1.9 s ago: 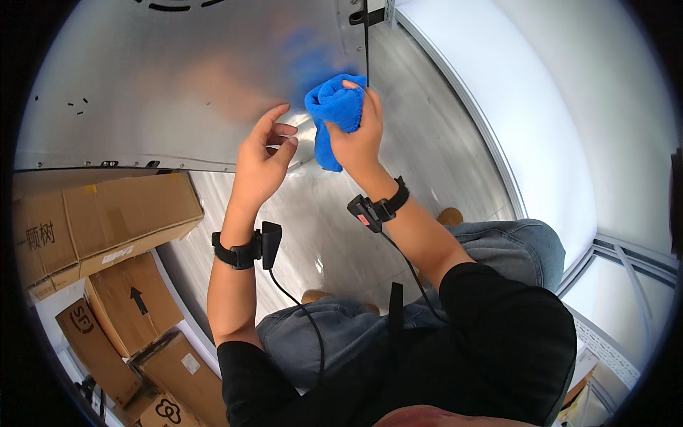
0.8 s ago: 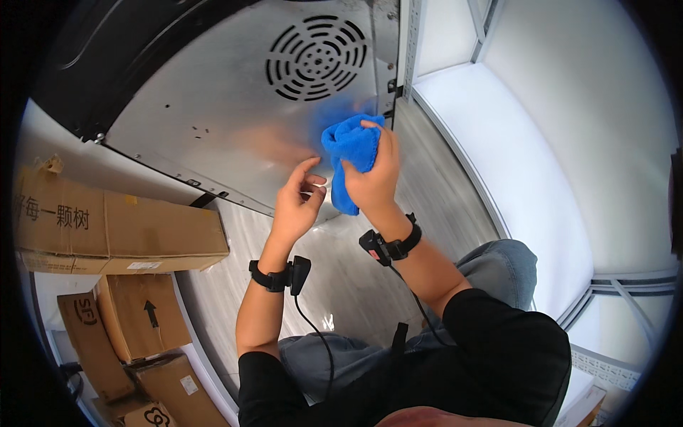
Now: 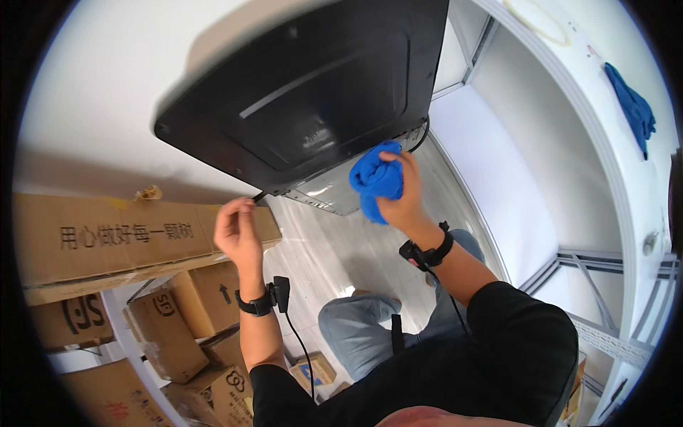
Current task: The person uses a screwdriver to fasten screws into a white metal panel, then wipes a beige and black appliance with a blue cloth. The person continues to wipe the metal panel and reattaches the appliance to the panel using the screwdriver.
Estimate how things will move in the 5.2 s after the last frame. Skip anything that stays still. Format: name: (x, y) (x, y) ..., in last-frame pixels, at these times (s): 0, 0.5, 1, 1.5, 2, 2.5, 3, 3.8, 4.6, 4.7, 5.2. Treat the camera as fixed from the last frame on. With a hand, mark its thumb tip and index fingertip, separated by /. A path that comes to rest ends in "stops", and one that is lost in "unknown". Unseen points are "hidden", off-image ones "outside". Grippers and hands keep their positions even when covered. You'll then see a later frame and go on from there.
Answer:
folded bright blue cloth: (376, 178) (399, 71) (261, 147) (386, 87) (363, 150) (277, 173) (402, 91) (572, 135) (648, 292) (645, 292) (656, 280)
gray-handled screwdriver: (650, 242) (650, 242) (650, 242) (650, 242) (650, 242) (650, 242) (650, 242) (650, 242) (650, 242) (650, 242) (642, 225)
left hand: (247, 206)/(246, 199) (218, 107)/(210, 67) (207, 104)/(213, 69) (206, 105)/(211, 75) (207, 105)/(212, 77) (213, 106)/(217, 77) (211, 105)/(211, 79) (479, 136)/(467, 88) (639, 252)/(639, 231) (637, 242)/(639, 218) (634, 232)/(626, 228)
right hand: (375, 186)/(382, 156) (399, 88)/(416, 49) (263, 168)/(250, 130) (395, 106)/(398, 66) (373, 163)/(373, 140) (284, 178)/(293, 154) (395, 91)/(418, 61) (555, 132)/(575, 109) (642, 292)/(645, 297) (639, 290)/(643, 293) (650, 280)/(659, 280)

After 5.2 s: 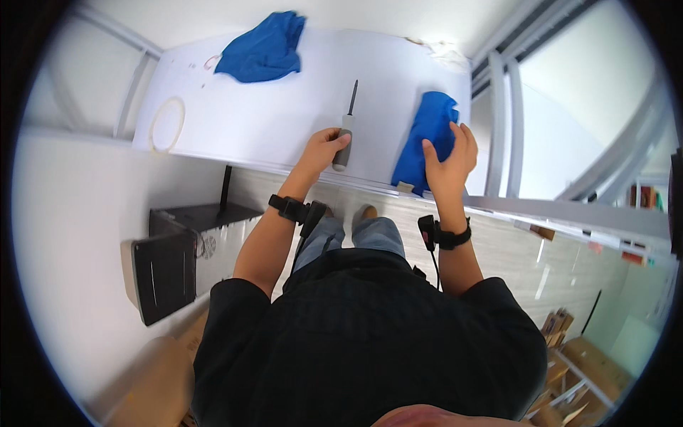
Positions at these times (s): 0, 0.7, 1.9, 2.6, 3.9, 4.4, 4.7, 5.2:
folded bright blue cloth: (426, 142) (420, 159) stops
gray-handled screwdriver: (347, 126) (190, 255) (168, 298) stops
left hand: (347, 139)/(348, 136) (193, 254)/(199, 242) (154, 279)/(156, 269) (154, 278)/(159, 274) (164, 290)/(162, 274) stops
right hand: (427, 142)/(452, 124) (205, 258)/(208, 248) (178, 297)/(181, 296) (180, 305)/(180, 292) stops

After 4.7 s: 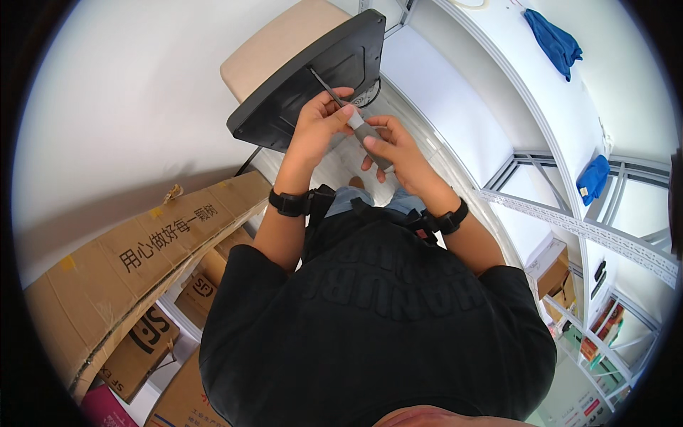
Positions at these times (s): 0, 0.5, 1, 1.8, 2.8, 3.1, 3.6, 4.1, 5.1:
left hand: (350, 106)/(352, 93) (350, 108)/(351, 89) (351, 107)/(347, 89) (349, 109)/(349, 89) (322, 92)/(328, 73) (321, 86)/(327, 69) (319, 84)/(325, 69) (321, 82)/(327, 72) (326, 82)/(330, 76)
right hand: (366, 145)/(365, 125) (366, 147)/(364, 126) (368, 146)/(365, 127) (367, 154)/(362, 134) (376, 147)/(366, 127) (377, 143)/(364, 126) (380, 137)/(364, 126) (364, 148)/(363, 122) (359, 154)/(359, 125)

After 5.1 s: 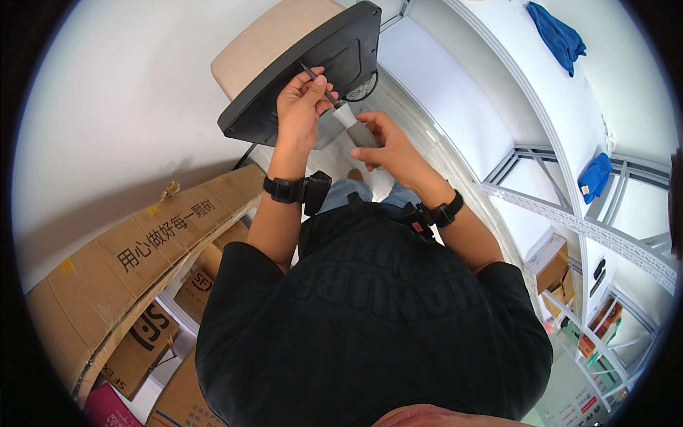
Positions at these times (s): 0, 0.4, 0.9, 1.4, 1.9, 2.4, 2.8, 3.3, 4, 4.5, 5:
gray-handled screwdriver: (345, 116) (342, 117) (345, 117) (348, 116) (358, 121) (418, 125) (526, 133) (565, 123) (563, 115) (496, 76) (414, 76)
small dark screw: hidden hidden hidden (301, 62) (307, 69) (376, 64) hidden hidden (558, 77) stops
left hand: (320, 76)/(324, 70) (317, 75)/(322, 68) (316, 76)/(319, 67) (314, 77)/(318, 64) (300, 74)/(315, 63) (365, 63)/(377, 64) (513, 65)/(511, 66) (549, 76)/(547, 74) (547, 76)/(546, 69) (463, 33)/(468, 36) (369, 33)/(378, 26)
right hand: (354, 150)/(354, 120) (357, 146)/(352, 123) (366, 138)/(352, 124) (365, 143)/(357, 120) (377, 144)/(367, 124) (440, 146)/(426, 130) (535, 154)/(527, 140) (568, 140)/(560, 129) (567, 131)/(559, 121) (516, 93)/(499, 83) (442, 89)/(423, 81)

